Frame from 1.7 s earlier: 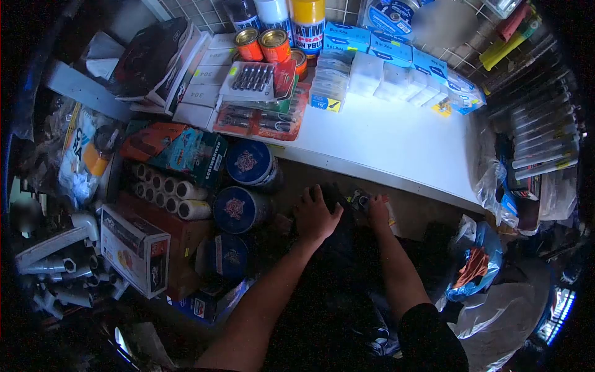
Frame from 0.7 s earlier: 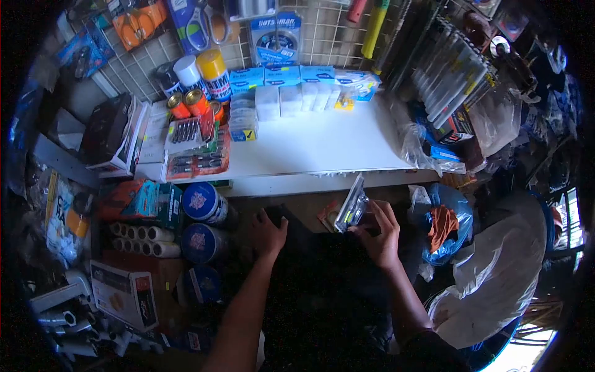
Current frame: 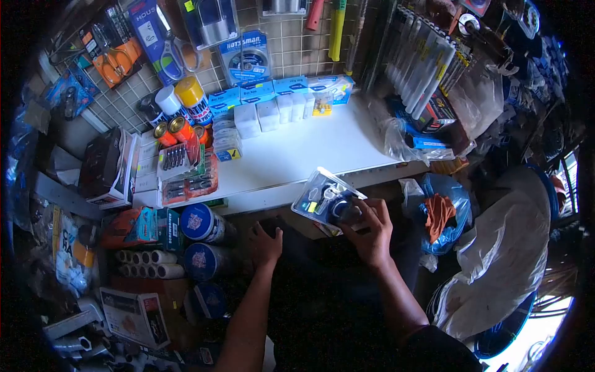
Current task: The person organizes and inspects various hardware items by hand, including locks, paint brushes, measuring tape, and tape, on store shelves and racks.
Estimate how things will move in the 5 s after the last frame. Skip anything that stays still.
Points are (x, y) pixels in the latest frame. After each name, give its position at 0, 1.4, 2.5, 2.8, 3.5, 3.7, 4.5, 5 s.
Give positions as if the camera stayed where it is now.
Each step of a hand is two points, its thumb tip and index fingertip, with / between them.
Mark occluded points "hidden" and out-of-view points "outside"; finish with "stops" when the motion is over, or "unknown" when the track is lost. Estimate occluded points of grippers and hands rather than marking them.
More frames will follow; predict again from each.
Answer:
silver padlock in blister pack: (327, 200) outside outside stops
yellow combination lock pack: (327, 220) (327, 220) (327, 220) (327, 220) (328, 220) (326, 220) (339, 212) (354, 214)
right hand: (344, 226)/(355, 198) (294, 18)/(333, 8) (277, 18)/(320, 6) (328, 192)/(329, 187) (337, 229)/(343, 220) (333, 230)/(340, 218) (349, 240)/(365, 203) (352, 244)/(387, 200)

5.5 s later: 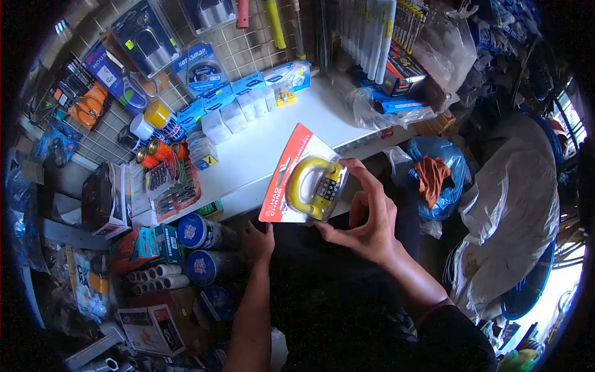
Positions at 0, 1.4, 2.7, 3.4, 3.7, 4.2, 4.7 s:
yellow combination lock pack: (307, 181) (310, 177) (348, 153) (343, 161) (355, 159) (242, 109) outside
right hand: (324, 225)/(353, 164) (320, 226)/(353, 160) (349, 187)/(349, 162) (382, 160)/(321, 168) (401, 167)/(329, 159) (268, 167)/(265, 80) (197, 33)/outside

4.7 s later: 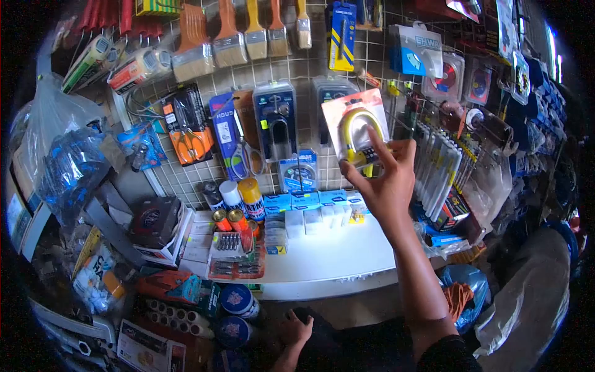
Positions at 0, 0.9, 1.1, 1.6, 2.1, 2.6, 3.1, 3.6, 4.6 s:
yellow combination lock pack: (358, 132) (341, 123) stops
gold scissors in blister pack: (187, 126) (187, 126) (187, 126) (187, 126) (187, 126) (186, 126) (186, 125) (176, 131) (165, 137)
left hand: (310, 318)/(287, 311) (312, 316)/(290, 311) (313, 316)/(291, 310) (311, 316)/(290, 309) (273, 301)/(281, 305) (205, 135)/(166, 139) (204, 140)/(165, 135) (198, 146)/(157, 142) (192, 153)/(148, 152)
right hand: (349, 167)/(372, 131) (332, 161)/(345, 133) (319, 279)/(291, 265) outside (412, 320)/(413, 319) (414, 335)/(429, 318) stops

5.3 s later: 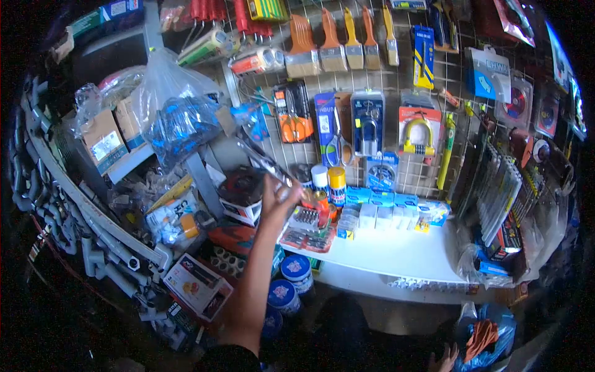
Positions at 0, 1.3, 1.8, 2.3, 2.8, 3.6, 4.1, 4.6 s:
gold scissors in blister pack: (268, 166) (390, 312) (385, 322) (391, 324) (394, 329) (380, 329) (386, 326) (420, 289)
printed scissors backing card: hidden (387, 320) (452, 280) (455, 290) (456, 287) (431, 301) (414, 308) (419, 300)
left hand: (300, 192)/(277, 168) (360, 316)/(392, 326) (355, 324)/(384, 330) (358, 326)/(388, 336) (362, 330)/(390, 341) (361, 324)/(389, 336) (374, 317)/(396, 323) (401, 295)/(425, 301)
right hand: (429, 353)/(447, 341) (422, 292)/(421, 291) (497, 255)/(499, 248) (496, 257)/(496, 252) (496, 255)/(498, 247) (472, 270)/(474, 265) (453, 276)/(455, 272) (455, 271)/(453, 269)

